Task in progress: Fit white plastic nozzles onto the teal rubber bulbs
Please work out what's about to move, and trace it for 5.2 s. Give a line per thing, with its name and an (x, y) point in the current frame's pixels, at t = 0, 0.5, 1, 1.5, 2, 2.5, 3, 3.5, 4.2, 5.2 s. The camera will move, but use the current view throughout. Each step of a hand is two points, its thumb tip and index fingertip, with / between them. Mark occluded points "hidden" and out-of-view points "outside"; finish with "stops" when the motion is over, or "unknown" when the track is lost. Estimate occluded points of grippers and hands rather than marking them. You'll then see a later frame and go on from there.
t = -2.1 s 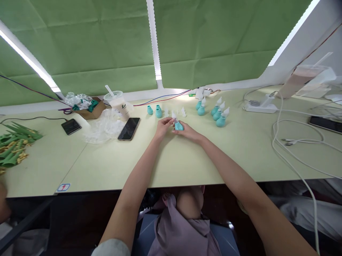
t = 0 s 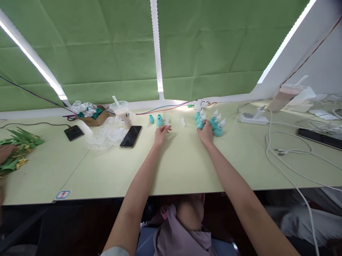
white plastic nozzle: hidden hidden (164, 127) (170, 130) stops
left hand: (169, 125)/(171, 127) (159, 126)/(160, 126) (161, 128)/(161, 126) (170, 130)/(170, 129) (170, 132)/(171, 131) (170, 132)/(171, 131) (172, 132)/(172, 130) (172, 133)/(173, 135) (172, 133)/(173, 134) (174, 130)/(174, 129)
right hand: (199, 128)/(203, 121) (191, 126)/(191, 117) (169, 126)/(166, 123) (173, 128)/(172, 126) (176, 130)/(175, 129) (177, 127)/(176, 128) (174, 129)/(174, 129) (174, 129)/(173, 130) (174, 129)/(174, 131) (173, 129)/(172, 127)

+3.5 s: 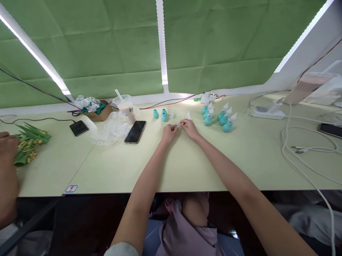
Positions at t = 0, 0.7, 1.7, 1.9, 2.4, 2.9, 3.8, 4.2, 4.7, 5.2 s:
white plastic nozzle: (178, 127) (178, 127) (177, 125) (178, 125) (178, 125) (179, 123) (178, 124) (176, 126) (169, 126) (170, 125)
left hand: (177, 128)/(179, 130) (178, 128)/(179, 130) (179, 125)/(180, 124) (179, 124)/(179, 124) (179, 125)/(179, 124) (180, 124)/(180, 123) (178, 123)/(178, 124) (179, 124)/(178, 124) (170, 125)/(171, 125) (170, 126)/(167, 121)
right hand: (180, 124)/(179, 125) (180, 124)/(179, 126) (178, 124)/(178, 122) (178, 123)/(177, 122) (178, 125)/(177, 122) (180, 121)/(178, 119) (179, 122)/(178, 122) (177, 124)/(177, 123) (192, 120)/(190, 114) (187, 117)/(187, 119)

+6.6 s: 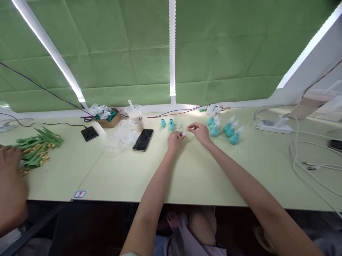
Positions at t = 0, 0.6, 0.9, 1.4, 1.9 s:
white plastic nozzle: (183, 134) (189, 138) (190, 138) stops
left hand: (185, 136)/(184, 135) (190, 141)/(189, 139) (190, 141)/(190, 140) stops
right hand: (187, 128)/(187, 129) (192, 137)/(191, 137) stops

